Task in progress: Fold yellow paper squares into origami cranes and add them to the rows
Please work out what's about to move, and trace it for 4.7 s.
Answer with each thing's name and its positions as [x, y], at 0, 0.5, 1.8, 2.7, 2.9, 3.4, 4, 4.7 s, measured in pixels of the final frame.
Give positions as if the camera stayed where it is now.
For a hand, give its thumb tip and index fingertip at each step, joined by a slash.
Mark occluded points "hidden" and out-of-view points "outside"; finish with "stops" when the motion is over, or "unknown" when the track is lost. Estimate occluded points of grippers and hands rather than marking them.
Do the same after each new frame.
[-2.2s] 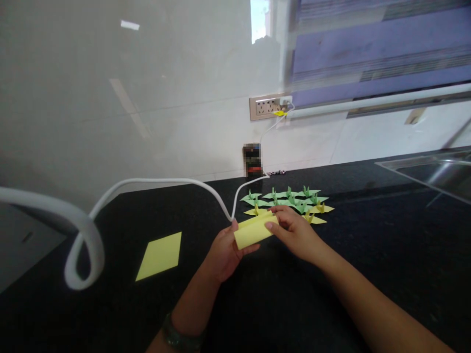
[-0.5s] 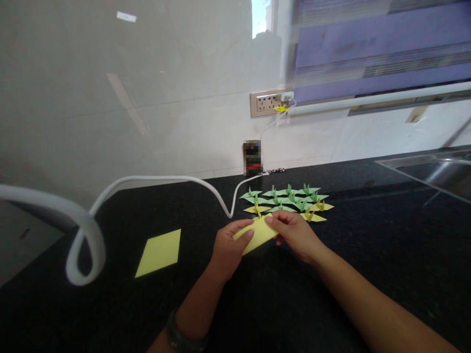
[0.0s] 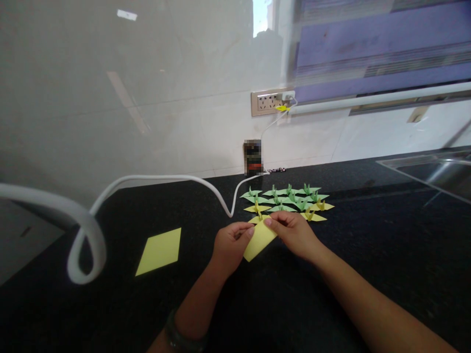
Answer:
yellow origami paper: [259, 238] [259, 233] [256, 241] [237, 235] [253, 270] [250, 245] [238, 246] [252, 235]
left hand: [254, 231]/[255, 228] [253, 230]/[253, 234] [250, 236]/[253, 239] [229, 225]/[230, 229] [247, 244]/[247, 251] [239, 226]/[236, 224] [240, 224]/[247, 226] [249, 224]/[259, 228]
right hand: [267, 222]/[266, 229] [256, 234]/[254, 228] [262, 236]/[260, 240] [271, 227]/[270, 230] [257, 251]/[256, 253] [258, 238]/[261, 245] [258, 252]/[245, 247] [258, 233]/[261, 240]

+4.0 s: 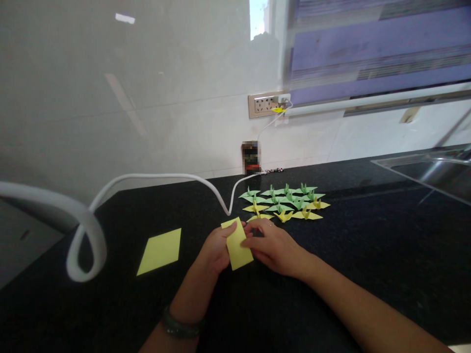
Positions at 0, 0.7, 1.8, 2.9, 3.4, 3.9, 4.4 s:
yellow origami paper: [237, 244] [250, 234] [248, 234] [254, 239] [258, 245] [254, 237] [253, 241]
left hand: [238, 223]/[245, 225] [247, 223]/[256, 226] [252, 230]/[252, 225] [252, 232]/[253, 229] [255, 237]/[257, 239] [249, 232]/[253, 235] [251, 231]/[252, 234]
right hand: [256, 250]/[243, 245] [256, 232]/[258, 238] [255, 230]/[256, 233] [260, 228]/[259, 233] [261, 232]/[259, 236] [259, 227]/[258, 232] [259, 230]/[258, 237]

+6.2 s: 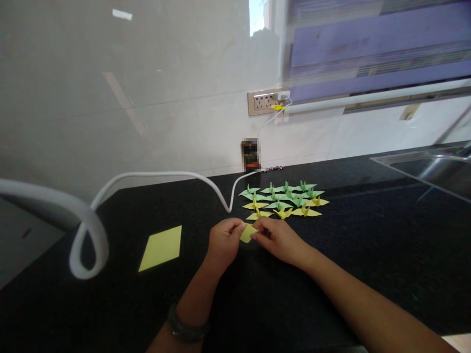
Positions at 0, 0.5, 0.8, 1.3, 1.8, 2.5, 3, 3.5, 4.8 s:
yellow origami paper: [247, 233] [248, 235] [250, 237] [248, 233] [248, 230] [258, 233] [255, 243] [252, 237] [258, 234]
left hand: [244, 225]/[246, 229] [244, 228]/[246, 230] [247, 226]/[248, 229] [243, 223]/[244, 225] [243, 221]/[243, 223] [252, 227]/[252, 230] [251, 232]/[253, 235] [246, 227]/[247, 231] [249, 223]/[258, 220]
right hand: [256, 236]/[256, 235] [254, 234]/[254, 229] [256, 230]/[255, 238] [260, 227]/[260, 236] [258, 220]/[257, 228] [262, 218]/[260, 224] [256, 228]/[257, 235] [257, 227]/[255, 233] [258, 221]/[253, 230]

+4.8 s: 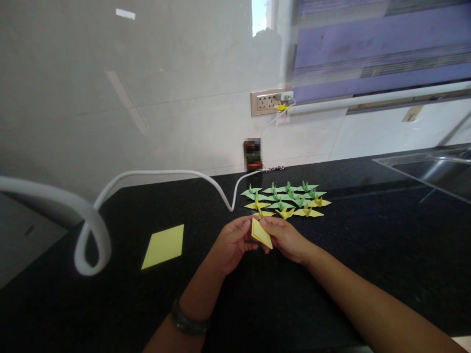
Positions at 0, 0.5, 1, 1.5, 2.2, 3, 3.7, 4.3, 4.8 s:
yellow origami paper: [261, 233] [260, 234] [258, 239] [257, 243] [251, 244] [248, 240] [248, 242] [253, 244] [251, 240]
left hand: [251, 223]/[260, 220] [253, 225]/[260, 221] [256, 228]/[258, 227] [258, 232]/[258, 234] [253, 230]/[257, 233] [248, 224]/[252, 230] [250, 227]/[252, 231] [255, 231]/[255, 235] [253, 227]/[252, 232]
right hand: [261, 221]/[256, 230] [260, 222]/[256, 230] [259, 223]/[258, 235] [263, 225]/[257, 227] [267, 237]/[253, 233] [268, 240]/[249, 229] [268, 240]/[248, 233] [261, 232]/[259, 233] [270, 231]/[268, 236]

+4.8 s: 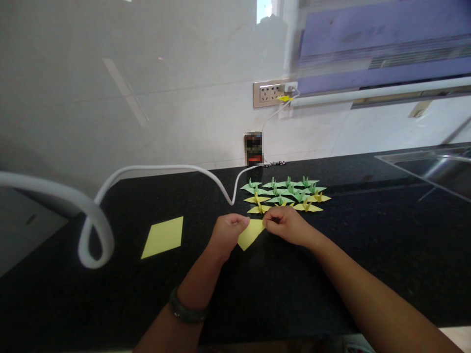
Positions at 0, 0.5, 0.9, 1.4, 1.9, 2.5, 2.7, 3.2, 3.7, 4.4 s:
yellow origami paper: [250, 232] [252, 224] [255, 231] [254, 231] [255, 231] [257, 238] [257, 238] [266, 241] [261, 235] [261, 234]
left hand: [253, 220]/[252, 225] [248, 215]/[252, 218] [256, 221]/[257, 229] [258, 221]/[255, 226] [252, 219]/[254, 226] [252, 218]/[254, 223] [252, 217]/[254, 223] [258, 222]/[258, 225] [253, 217]/[255, 220] [256, 220]/[261, 227]
right hand: [269, 224]/[267, 229] [262, 211]/[263, 212] [261, 217]/[267, 226] [259, 223]/[265, 230] [260, 219]/[262, 227] [259, 220]/[258, 225] [260, 218]/[259, 223] [259, 219]/[259, 222] [261, 219]/[260, 219] [261, 221]/[262, 222]

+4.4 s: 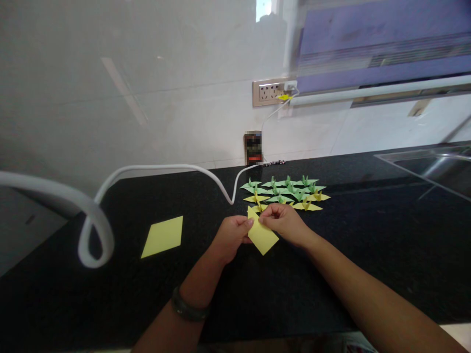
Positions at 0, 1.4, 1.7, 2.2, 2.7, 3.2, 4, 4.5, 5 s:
left hand: [256, 219]/[261, 226] [257, 221]/[257, 225] [257, 221]/[256, 224] [251, 217]/[256, 219] [250, 217]/[252, 221] [251, 218]/[251, 222] [251, 216]/[254, 219] [251, 215]/[250, 216] [246, 211]/[250, 214]
right hand: [261, 220]/[262, 221] [261, 219]/[261, 224] [260, 222]/[262, 229] [259, 225]/[263, 232] [259, 226]/[261, 233] [258, 226]/[261, 233] [257, 227]/[260, 234] [256, 227]/[259, 234] [258, 223]/[260, 230]

